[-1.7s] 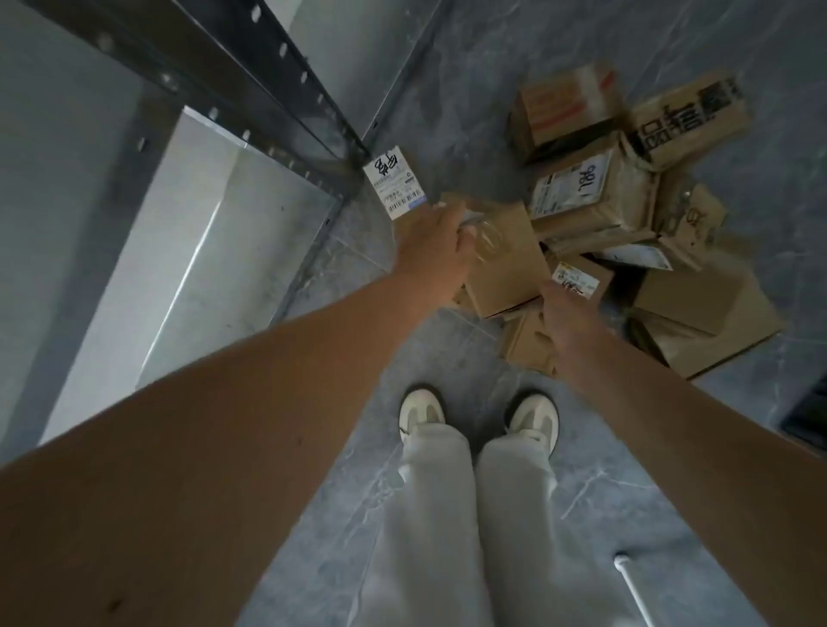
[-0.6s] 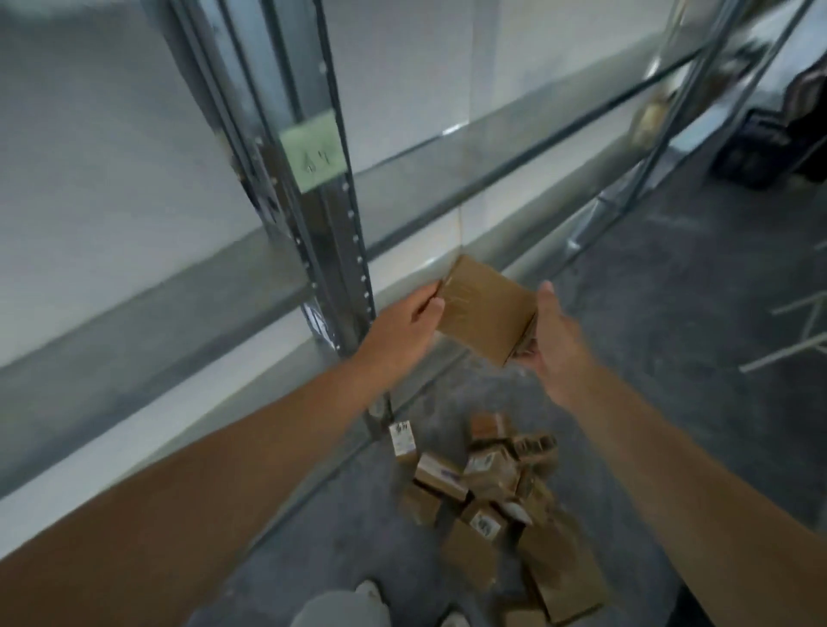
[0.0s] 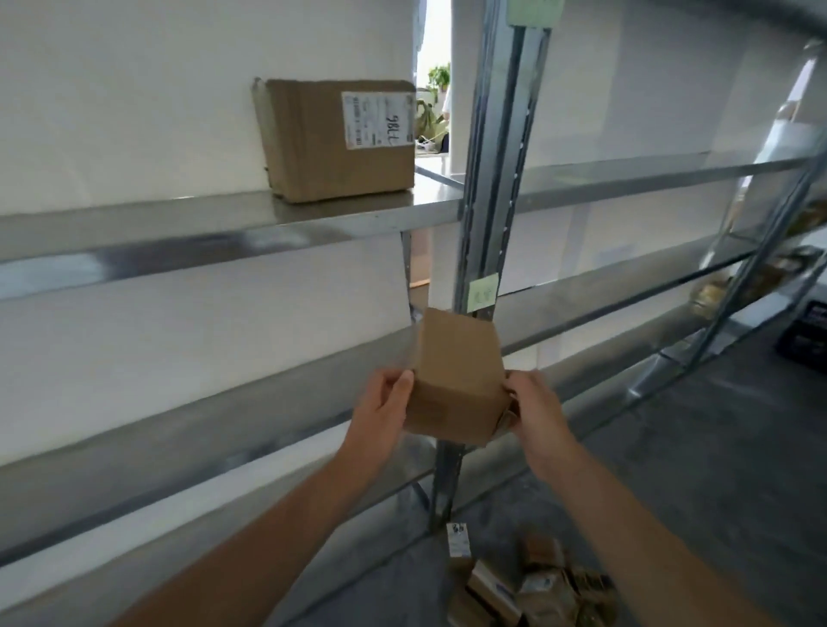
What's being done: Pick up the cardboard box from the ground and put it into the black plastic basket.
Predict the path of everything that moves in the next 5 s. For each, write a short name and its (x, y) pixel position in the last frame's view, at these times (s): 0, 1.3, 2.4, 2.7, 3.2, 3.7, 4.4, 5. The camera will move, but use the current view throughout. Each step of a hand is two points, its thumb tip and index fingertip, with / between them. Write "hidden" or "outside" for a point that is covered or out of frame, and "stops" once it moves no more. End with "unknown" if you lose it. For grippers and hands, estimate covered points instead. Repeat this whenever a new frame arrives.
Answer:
cardboard box with scribbled 7786 label: (456, 376) outside outside outside (22, 462) outside hidden hidden
left hand: (406, 373)/(413, 383) outside outside (59, 535)/outside (23, 569)/outside unknown
right hand: (505, 381)/(498, 383) (12, 434)/(48, 420) (169, 403)/(118, 419) (236, 345)/(215, 361) (235, 346)/(204, 360) outside unknown

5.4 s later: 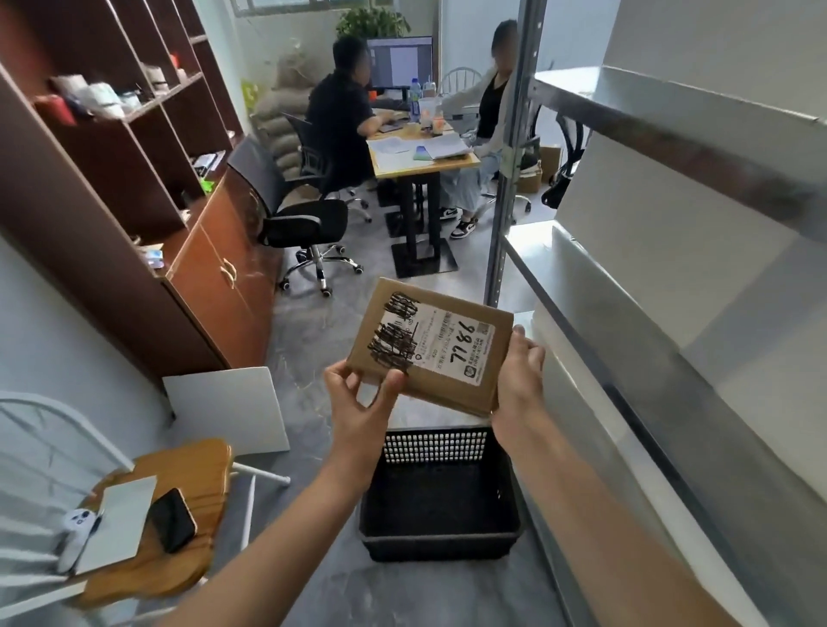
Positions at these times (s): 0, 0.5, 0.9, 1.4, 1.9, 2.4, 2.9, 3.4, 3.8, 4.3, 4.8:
cardboard box with scribbled 7786 label: (432, 346) (408, 324) (365, 289) (389, 349) (404, 433) (396, 446) (394, 426) (394, 426) hidden hidden hidden
left hand: (405, 371)/(370, 363) (362, 358)/(363, 364) (346, 340)/(344, 343) (372, 403)/(370, 401) (390, 475)/(385, 472) (395, 486)/(372, 482) (408, 470)/(401, 456) (396, 314)/(396, 291) (425, 123)/(416, 81) (429, 116)/(422, 67) (586, 160)/(599, 92)
right hand: (519, 330)/(506, 345) (470, 327)/(455, 323) (427, 322)/(419, 318) (433, 390)/(428, 386) (434, 466)/(436, 462) (418, 472)/(419, 465) (414, 458)/(416, 455) (428, 300)/(431, 290) (454, 115)/(469, 75) (511, 92)/(547, 39) (693, 150)/(777, 61)

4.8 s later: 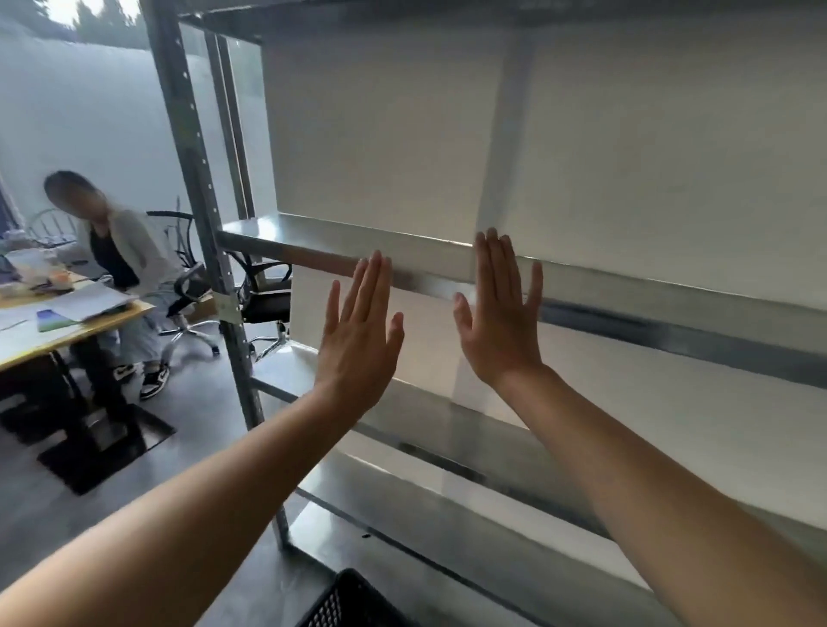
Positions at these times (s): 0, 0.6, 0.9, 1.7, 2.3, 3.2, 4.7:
left hand: (394, 315)/(378, 263) outside outside unknown
right hand: (463, 291)/(485, 238) outside unknown

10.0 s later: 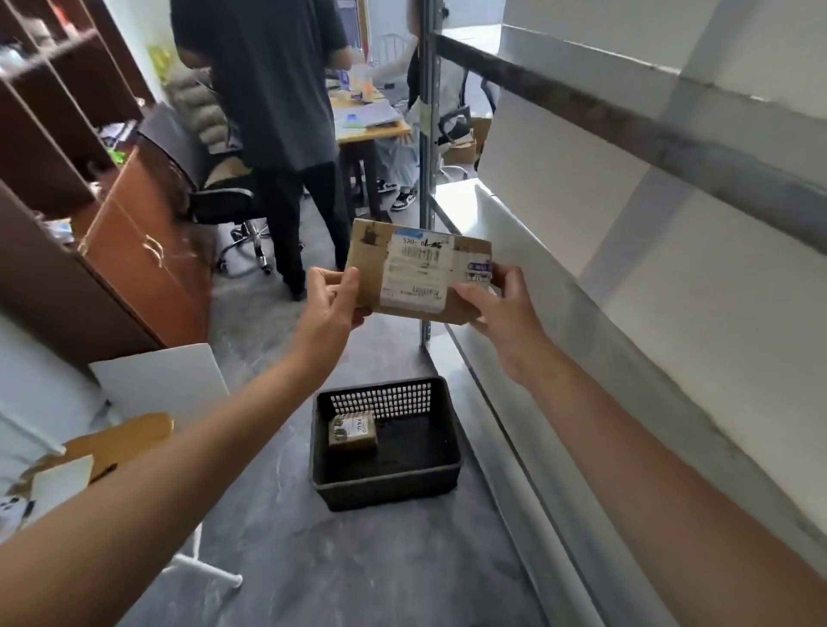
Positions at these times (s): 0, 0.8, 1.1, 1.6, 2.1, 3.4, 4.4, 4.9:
long cardboard box with white and purple tape: (419, 271) (325, 280) (293, 279) (334, 333) (362, 426) (330, 427) hidden hidden
left hand: (356, 274)/(350, 283) (275, 297)/(273, 299) (252, 293)/(257, 300) (307, 348)/(305, 350) (344, 450)/(338, 442) (348, 408)/(345, 399) (336, 21)/outside (343, 69)/(334, 20)
right hand: (458, 288)/(475, 270) (367, 276)/(361, 266) (331, 283)/(325, 271) (363, 347)/(360, 333) (383, 430)/(379, 422) (363, 411)/(368, 399) (365, 18)/outside (385, 72)/(401, 12)

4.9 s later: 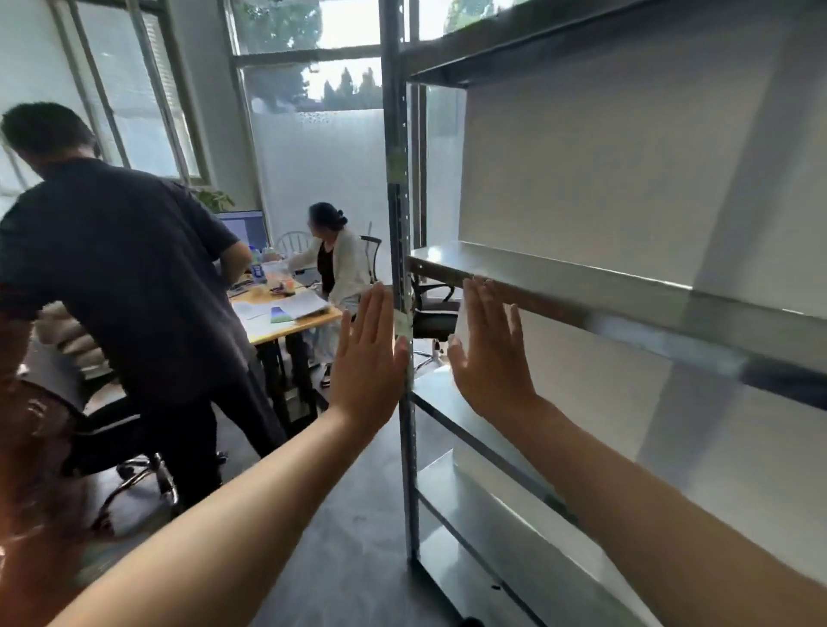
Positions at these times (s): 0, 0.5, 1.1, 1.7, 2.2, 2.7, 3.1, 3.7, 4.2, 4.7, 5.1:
left hand: (398, 337)/(383, 290) (614, 411)/(607, 337) unknown
right hand: (456, 335)/(470, 280) (677, 426)/(733, 360) unknown

